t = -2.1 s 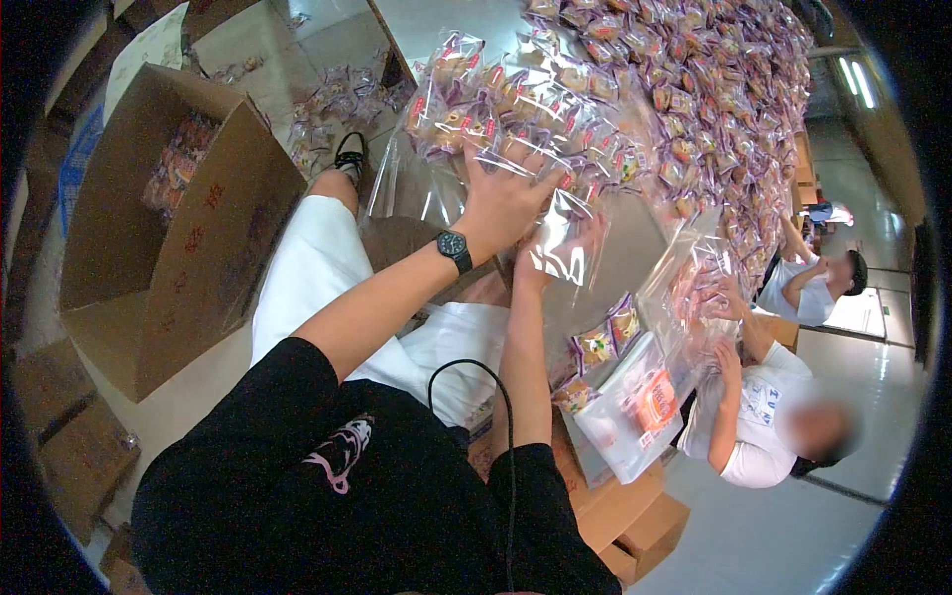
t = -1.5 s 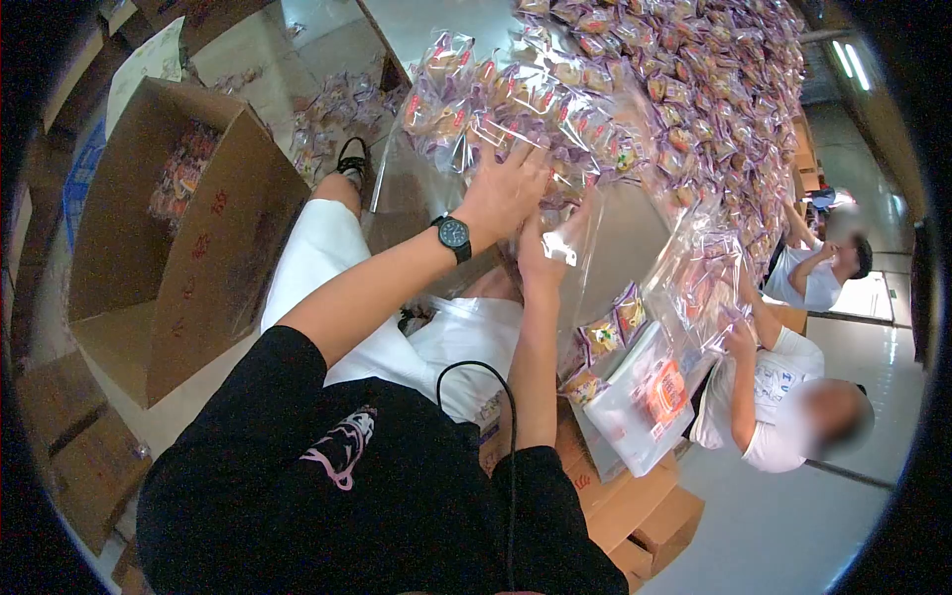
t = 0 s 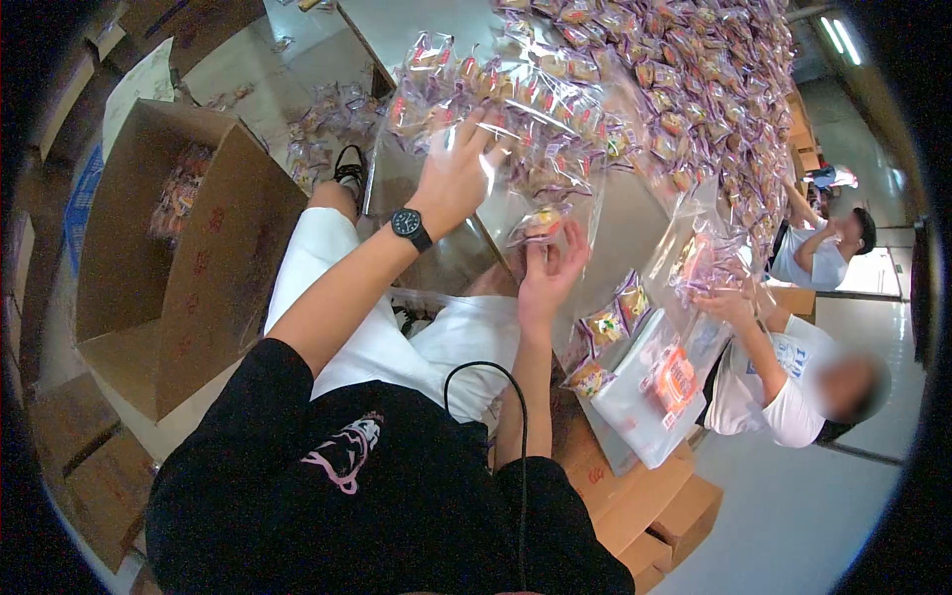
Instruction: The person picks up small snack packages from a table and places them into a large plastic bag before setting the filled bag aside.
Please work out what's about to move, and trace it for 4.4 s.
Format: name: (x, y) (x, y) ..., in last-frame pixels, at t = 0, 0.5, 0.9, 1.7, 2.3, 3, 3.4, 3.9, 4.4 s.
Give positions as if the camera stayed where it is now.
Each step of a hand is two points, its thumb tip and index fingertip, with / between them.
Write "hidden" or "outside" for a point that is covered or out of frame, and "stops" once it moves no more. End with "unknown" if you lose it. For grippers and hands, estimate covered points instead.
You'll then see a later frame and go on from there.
purple-edged snack package: (541, 225) (525, 225) (521, 226) (528, 226) (531, 218) (541, 175) (538, 167) (533, 158) (546, 164)
left hand: (487, 162)/(507, 132) (467, 152)/(476, 109) (448, 171)/(463, 131) (457, 181)/(471, 141) (513, 172)/(525, 138) (511, 167)/(515, 137) (501, 162)/(502, 137) (499, 155)/(502, 133) (496, 152)/(507, 121)
right hand: (530, 240)/(567, 223) (505, 241)/(528, 214) (500, 236)/(533, 216) (509, 231)/(535, 209) (510, 219)/(543, 203) (526, 177)/(554, 156) (524, 173)/(548, 150) (519, 156)/(542, 148) (530, 170)/(570, 146)

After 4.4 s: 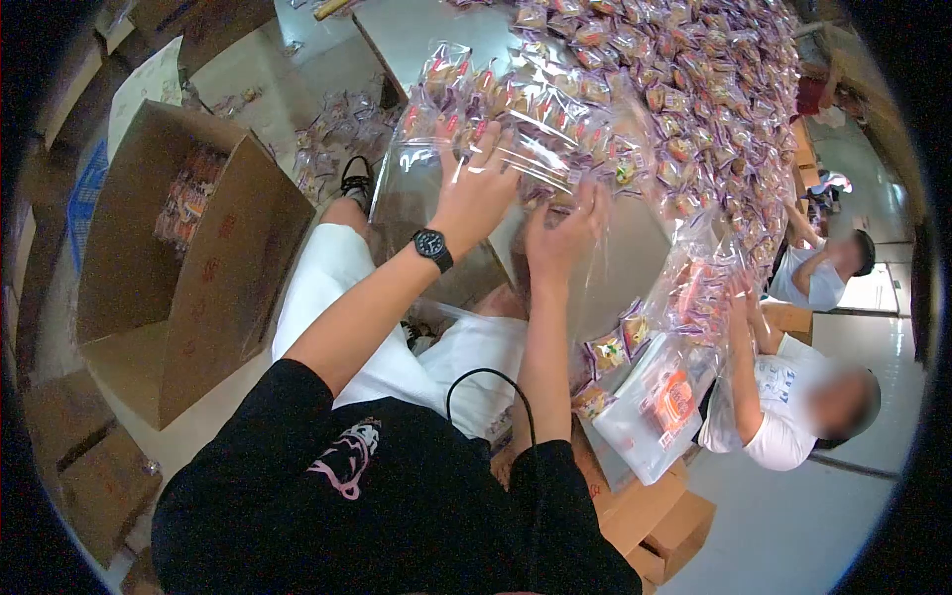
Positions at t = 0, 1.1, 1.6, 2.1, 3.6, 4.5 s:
large clear plastic bag: (497, 186) (498, 187) (501, 193) (522, 198) (510, 198) (511, 203)
purple-edged snack package: hidden hidden hidden hidden (678, 270) (677, 428)
left hand: (511, 180)/(523, 150) (562, 201)/(571, 171) (465, 193)/(477, 168) (474, 178)/(483, 142) (468, 180)/(482, 143) (466, 183)/(485, 147)
right hand: (543, 198)/(584, 176) (526, 256)/(554, 230) (651, 218)/(657, 207) (593, 193)/(635, 189) (656, 265)/(684, 265) (696, 444)/(667, 404)

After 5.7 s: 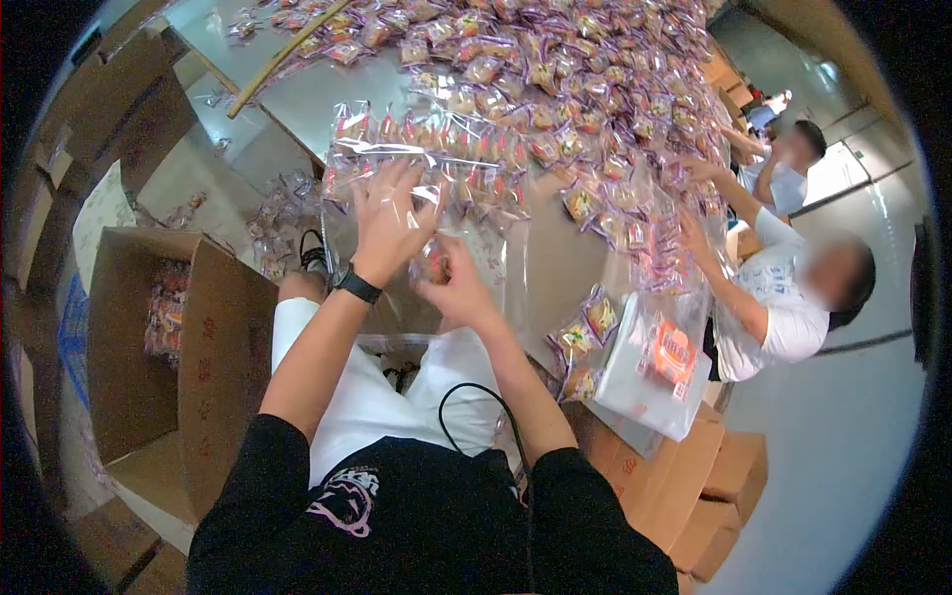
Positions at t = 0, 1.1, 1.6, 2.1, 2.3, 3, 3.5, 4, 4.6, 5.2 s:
large clear plastic bag: (427, 226) (411, 219) (404, 218) (406, 211) (406, 211) (406, 218) (408, 214) (409, 210) stops
purple-edged snack package: (434, 262) (456, 209) (439, 191) (436, 181) (435, 178) (426, 185) (439, 177) hidden hidden hidden
left hand: (437, 194)/(416, 164) (407, 194)/(407, 170) (399, 191)/(401, 173) (399, 183)/(396, 167) (400, 182)/(394, 164) (403, 179)/(415, 158) (413, 185)/(418, 152) (420, 185)/(421, 169) (440, 188)/(453, 156) (443, 196)/(450, 156)
right hand: (419, 278)/(434, 230) (442, 216)/(452, 185) (425, 205)/(442, 176) (424, 190)/(435, 165) (420, 180)/(441, 161) (417, 194)/(424, 160) (432, 193)/(444, 160) (448, 195)/(453, 169) (458, 196)/(473, 165) (462, 190)/(479, 156)

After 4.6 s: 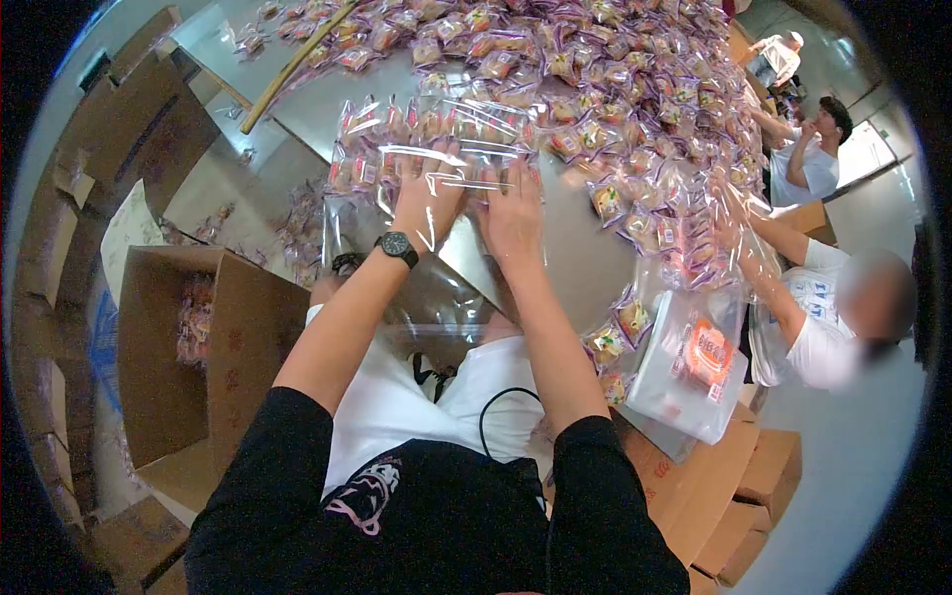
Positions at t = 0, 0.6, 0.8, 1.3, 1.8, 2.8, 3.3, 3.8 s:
left hand: (459, 192)/(471, 158) (462, 200)/(467, 158) (467, 195)/(467, 154) (430, 198)/(432, 162) (436, 192)/(435, 158) (446, 189)/(445, 154) (463, 198)/(466, 167) (456, 209)/(459, 174)
right hand: (478, 199)/(491, 166) (482, 193)/(497, 156) (476, 227)/(491, 182) (457, 190)/(457, 155) (454, 191)/(461, 158) (470, 216)/(484, 175) (480, 199)/(488, 167) (482, 199)/(488, 162)

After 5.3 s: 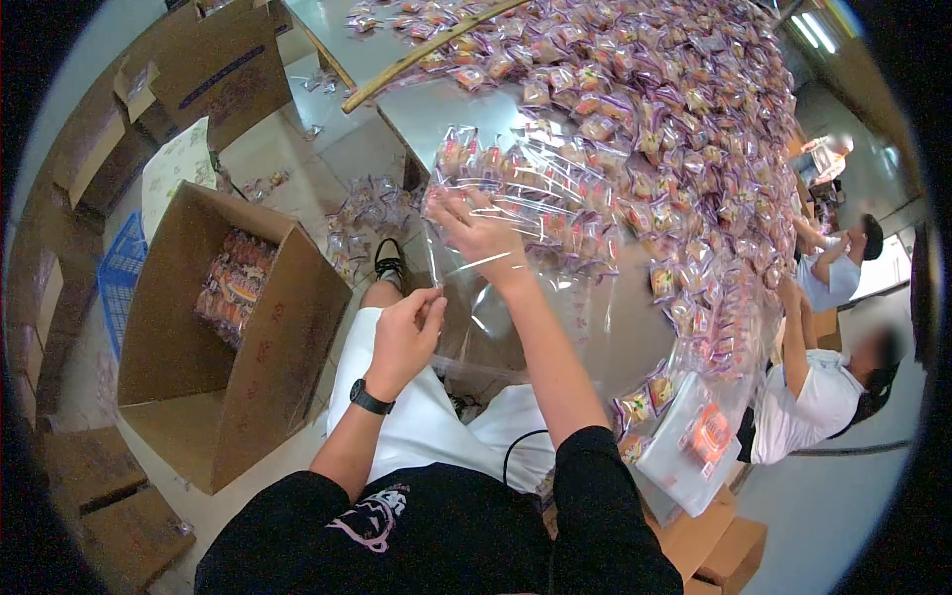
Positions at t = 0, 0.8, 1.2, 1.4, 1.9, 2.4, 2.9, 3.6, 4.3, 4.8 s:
purple-edged snack package: (663, 280) (663, 280) (663, 280) (663, 280) (663, 280) (663, 280) (663, 280) (662, 283) (525, 358) (508, 365)
left hand: (440, 301)/(437, 292) (429, 303)/(427, 291) (410, 295)/(404, 283) (419, 300)/(413, 286) (411, 302)/(406, 291) (413, 301)/(407, 289) (413, 310)/(407, 293) (414, 374)/(411, 373) (499, 379)/(503, 342) (471, 374)/(517, 356)
right hand: (450, 236)/(436, 203) (441, 223)/(454, 189) (492, 247)/(529, 204) (513, 246)/(548, 216) (502, 236)/(537, 204) (514, 227)/(534, 198) (525, 367)/(522, 344) (662, 281)/(672, 270) (541, 387)/(559, 338) (663, 308)/(695, 287)

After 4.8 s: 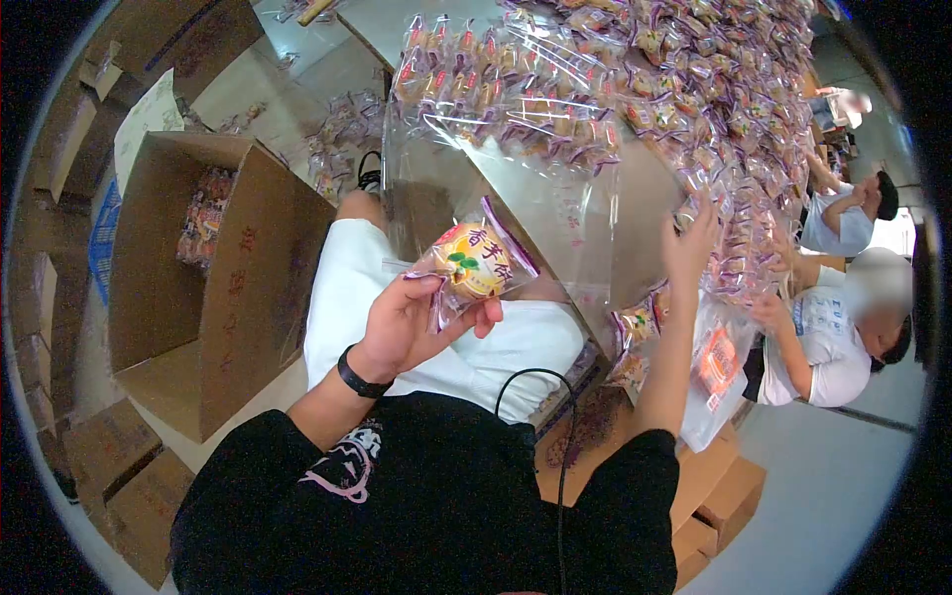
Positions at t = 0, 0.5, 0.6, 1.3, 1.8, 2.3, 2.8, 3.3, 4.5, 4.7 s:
purple-edged snack package: (473, 262) (475, 288) (469, 296) (437, 294) (523, 276) (468, 263) (446, 266) (449, 268) stops
purple-edged snack package: (689, 213) (663, 191) (666, 187) (691, 185) (526, 315) (494, 285) (451, 275) (459, 282) stops
purple-edged snack package: hidden hidden hidden (703, 184) (547, 351) (569, 290) (548, 302) (541, 282) (537, 273) (540, 284)
left hand: (425, 274)/(487, 252) (467, 299)/(485, 231) (465, 312)/(478, 233) (418, 299)/(451, 260) (521, 284)/(537, 260) (506, 317)/(478, 218) (493, 313)/(445, 208) (498, 316)/(441, 213) (493, 314)/(454, 221) (489, 314)/(458, 218)
right hand: (669, 212)/(704, 193) (640, 195)/(677, 179) (646, 189)/(688, 175) (676, 187)/(708, 172) (538, 340)/(543, 317) (534, 315)/(564, 269) (581, 323)/(548, 273) (524, 318)/(550, 268) (530, 310)/(570, 272) (516, 300)/(563, 261)

